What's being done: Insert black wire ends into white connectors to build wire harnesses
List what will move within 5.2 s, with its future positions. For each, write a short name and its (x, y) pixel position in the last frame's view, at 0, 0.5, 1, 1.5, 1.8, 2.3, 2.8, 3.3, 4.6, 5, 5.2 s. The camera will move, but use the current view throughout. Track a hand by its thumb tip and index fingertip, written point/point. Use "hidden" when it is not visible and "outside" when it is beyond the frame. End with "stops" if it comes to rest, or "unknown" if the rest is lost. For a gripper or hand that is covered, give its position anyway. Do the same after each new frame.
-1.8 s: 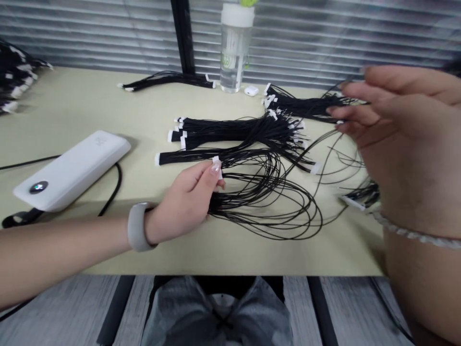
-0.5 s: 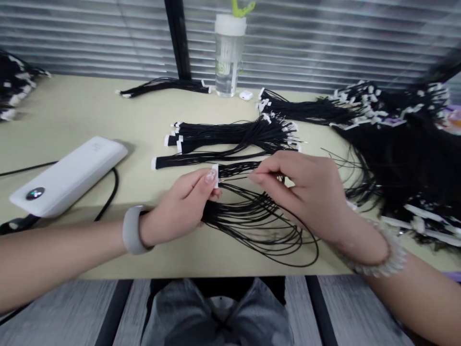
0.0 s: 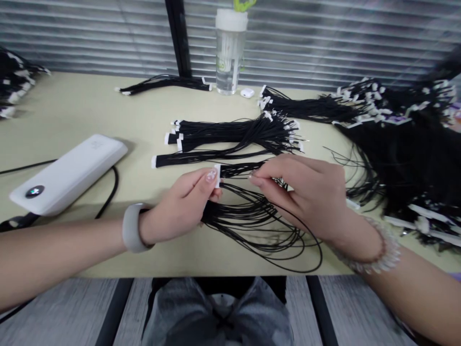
looped black wire harness with white connectors: (252, 211) (251, 213) (252, 223) (250, 198) (236, 181) (255, 194) stops
left hand: (219, 170)/(212, 197) (218, 172)/(214, 198) (224, 187)/(219, 207) (208, 161)/(208, 185) (195, 151)/(200, 169) (208, 162)/(210, 184) (212, 167)/(213, 189) stops
right hand: (259, 178)/(258, 184) (256, 182)/(257, 188) (242, 196)/(247, 201) (260, 178)/(274, 166) (280, 195)/(293, 203) (236, 211)/(255, 228) (243, 218)/(245, 222) (243, 213)/(241, 216) (241, 213)/(249, 224) stops

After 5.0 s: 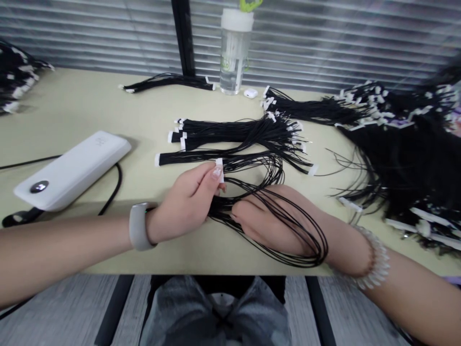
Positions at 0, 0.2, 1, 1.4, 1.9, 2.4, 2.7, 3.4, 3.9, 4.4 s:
looped black wire harness with white connectors: (261, 197) (259, 197) (259, 199) (261, 203) (257, 218) (257, 221) (256, 220) (255, 214) (256, 220) (253, 220)
left hand: (220, 167)/(216, 191) (220, 167)/(216, 191) (219, 166)/(216, 189) (221, 170)/(217, 193) (225, 177)/(222, 198) (228, 179)/(223, 198) (229, 181)/(225, 198) (227, 178)/(220, 199) (229, 179)/(227, 197) (231, 181)/(227, 198)
right hand: (246, 213)/(253, 225) (245, 214)/(250, 225) (337, 128)/(329, 126) (362, 105)/(360, 70) (249, 184)/(250, 189) (245, 182)/(249, 187) (247, 183)/(249, 188) (254, 174)/(257, 183) (247, 180)/(252, 188) (243, 183)/(247, 189)

